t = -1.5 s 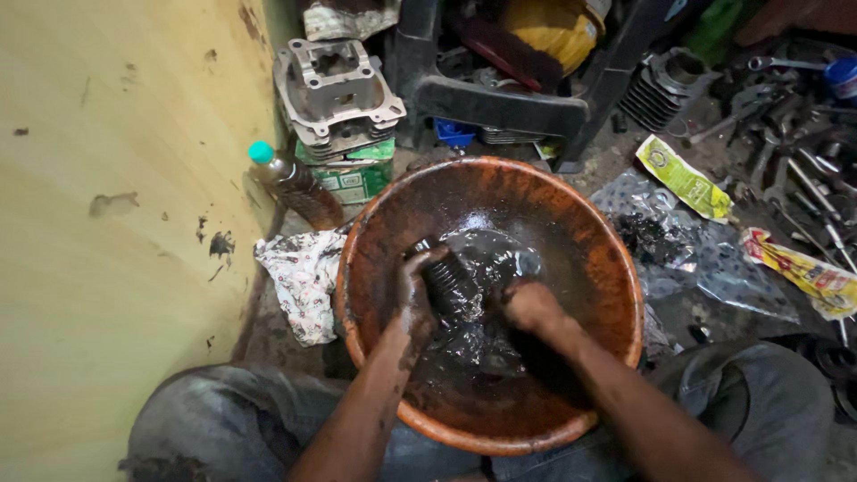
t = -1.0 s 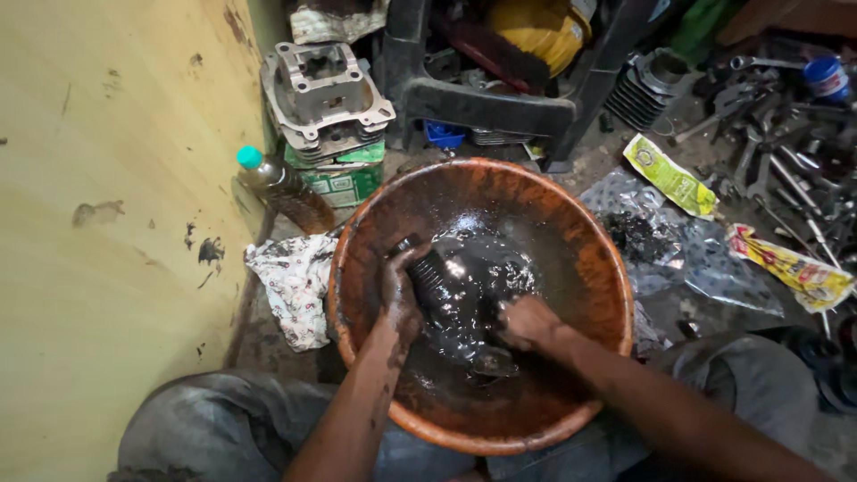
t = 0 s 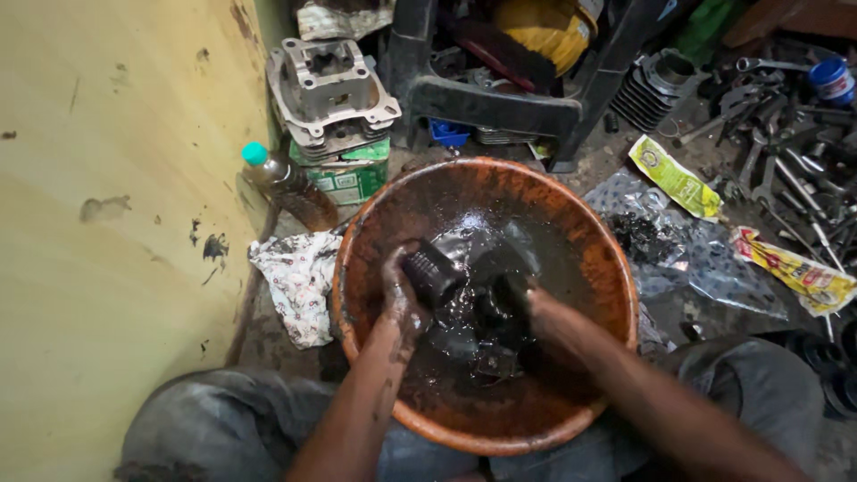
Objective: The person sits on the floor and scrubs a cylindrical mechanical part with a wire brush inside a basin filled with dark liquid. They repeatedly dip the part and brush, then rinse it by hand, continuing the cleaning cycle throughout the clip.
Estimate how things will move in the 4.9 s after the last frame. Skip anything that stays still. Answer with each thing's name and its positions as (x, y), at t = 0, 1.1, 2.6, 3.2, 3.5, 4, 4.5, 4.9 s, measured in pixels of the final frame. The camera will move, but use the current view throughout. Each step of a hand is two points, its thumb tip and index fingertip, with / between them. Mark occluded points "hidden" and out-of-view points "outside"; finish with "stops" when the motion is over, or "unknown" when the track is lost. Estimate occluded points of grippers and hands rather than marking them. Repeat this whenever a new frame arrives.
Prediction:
black ribbed cylindrical part: (431, 270) (451, 285) (460, 300) (458, 302) (460, 303) (464, 301) (478, 290) (480, 296)
left hand: (412, 244)/(440, 243) (431, 265)/(449, 265) (429, 255)/(430, 240) (422, 257)/(436, 251) (427, 267)/(436, 260) (441, 258)/(445, 258) (498, 327)/(492, 267) (500, 336)/(496, 264)
right hand: (505, 312)/(506, 312) (463, 306)/(456, 298) (466, 314)/(466, 263) (473, 291)/(465, 290) (479, 302)/(475, 306) (493, 277)/(477, 280) (485, 271)/(477, 271) (486, 271)/(479, 276)

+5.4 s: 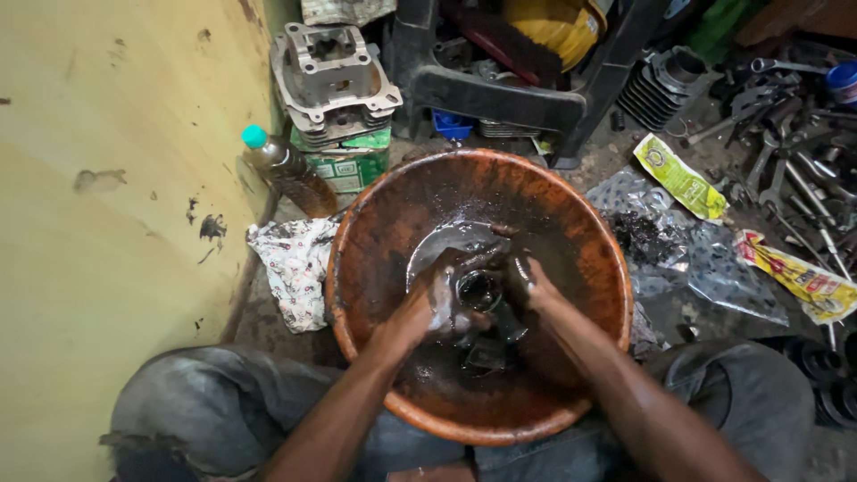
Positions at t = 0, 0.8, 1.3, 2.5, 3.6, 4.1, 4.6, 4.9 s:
black ribbed cylindrical part: (477, 289) (475, 310) (467, 322) (430, 290) (433, 285) (437, 290) (436, 294) (444, 328)
left hand: (486, 325)/(484, 260) (459, 312)/(468, 301) (451, 330)/(455, 319) (427, 296)/(463, 271) (439, 314)/(446, 270) (435, 309)/(438, 261) (444, 322)/(448, 268) (459, 292)/(451, 265)
right hand: (494, 262)/(484, 259) (499, 279)/(485, 280) (525, 273)/(528, 275) (537, 271)/(550, 279) (511, 261)/(485, 253) (510, 266)/(491, 252) (502, 273)/(485, 256) (505, 298)/(485, 229)

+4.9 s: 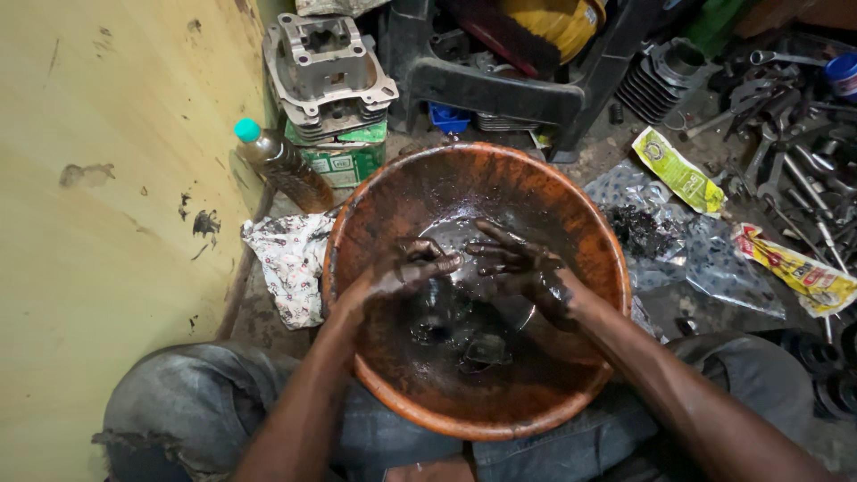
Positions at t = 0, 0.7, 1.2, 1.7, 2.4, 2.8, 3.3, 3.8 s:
black ribbed cylindrical part: (430, 319) (430, 319) (430, 319) (430, 319) (430, 319) (430, 319) (438, 318) (457, 259)
left hand: (453, 287)/(445, 259) (465, 259)/(460, 257) (450, 247)/(454, 247) (450, 253)/(452, 250) (422, 252)/(427, 248) (404, 241)/(417, 249) (429, 272)/(421, 254) (448, 271)/(432, 235)
right hand: (500, 292)/(479, 222) (497, 301)/(472, 260) (501, 304)/(476, 264) (497, 305)/(472, 267) (503, 281)/(483, 256) (489, 298)/(483, 284) (463, 343)/(469, 315) (483, 250)/(472, 236)

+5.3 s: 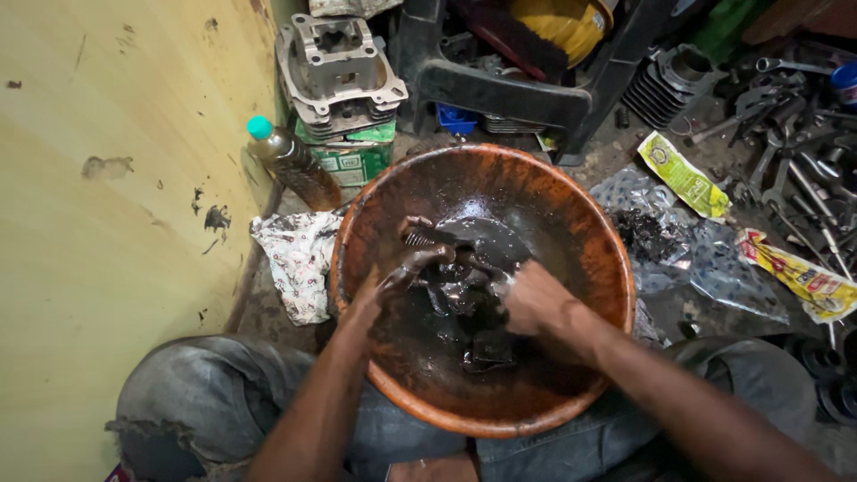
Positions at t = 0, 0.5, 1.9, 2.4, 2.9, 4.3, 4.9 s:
black ribbed cylindrical part: (437, 245) (431, 243) (430, 231) (423, 237) (432, 249) (423, 245) (420, 233)
left hand: (447, 251)/(430, 223) (377, 217)/(419, 208) (430, 240)/(413, 209) (427, 236)/(417, 220) (424, 231)/(423, 221) (404, 227)/(414, 230) (383, 208)/(391, 197)
right hand: (511, 315)/(513, 306) (458, 318)/(451, 314) (491, 303)/(472, 269) (506, 320)/(479, 291) (515, 316)/(513, 283) (435, 309)/(429, 310) (480, 328)/(463, 300)

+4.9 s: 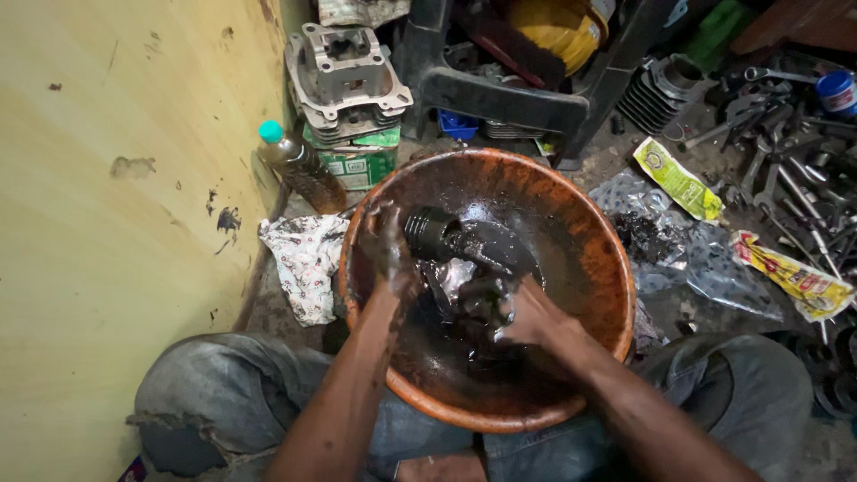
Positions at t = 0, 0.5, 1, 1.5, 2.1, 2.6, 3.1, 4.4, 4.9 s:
black ribbed cylindrical part: (430, 233) (437, 247) (434, 237) (447, 226) (465, 226) (456, 216) (442, 220) (540, 211) (473, 207)
left hand: (393, 208)/(400, 198) (412, 217)/(434, 221) (405, 208)/(414, 210) (420, 182)/(420, 175) (430, 181)/(438, 180) (420, 182)/(422, 177) (424, 196)/(425, 194) (590, 232)/(596, 190) (433, 160)/(443, 158)
right hand: (488, 325)/(471, 298) (484, 327)/(476, 293) (517, 319)/(465, 299) (505, 283)/(495, 267) (453, 309)/(451, 300) (503, 288)/(492, 290) (505, 302)/(498, 257) (533, 225)/(514, 221) (599, 185)/(565, 198)

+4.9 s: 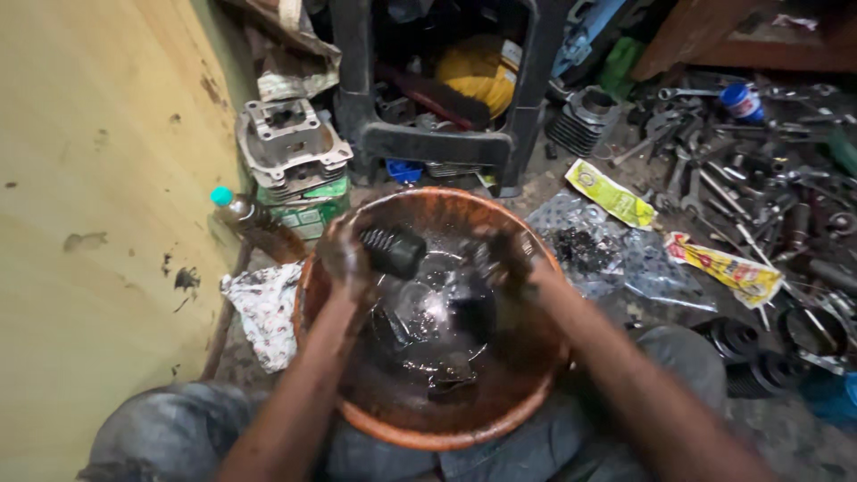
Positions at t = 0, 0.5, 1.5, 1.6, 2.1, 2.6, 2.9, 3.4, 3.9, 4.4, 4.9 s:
black ribbed cylindrical part: (392, 250) (364, 279) (372, 290) (374, 289) (367, 285) (368, 286) (371, 284) (375, 289) (383, 295) (381, 292) (367, 287)
left hand: (348, 214)/(360, 211) (350, 252)/(365, 251) (351, 265)/(364, 265) (353, 264)/(367, 266) (341, 255)/(354, 260) (340, 260)/(355, 261) (340, 259)/(358, 260) (356, 259)/(371, 264) (364, 267)/(378, 274) (360, 261)/(375, 267) (345, 253)/(352, 259)
right hand: (504, 218)/(481, 232) (576, 186)/(577, 187) (436, 342)/(415, 325) (441, 337)/(424, 328) (457, 310)/(450, 304) (447, 369)/(450, 352) (442, 339)/(432, 329) (474, 340)/(480, 333) (487, 323)/(487, 315) (474, 317)/(475, 315) (451, 341)/(453, 339)

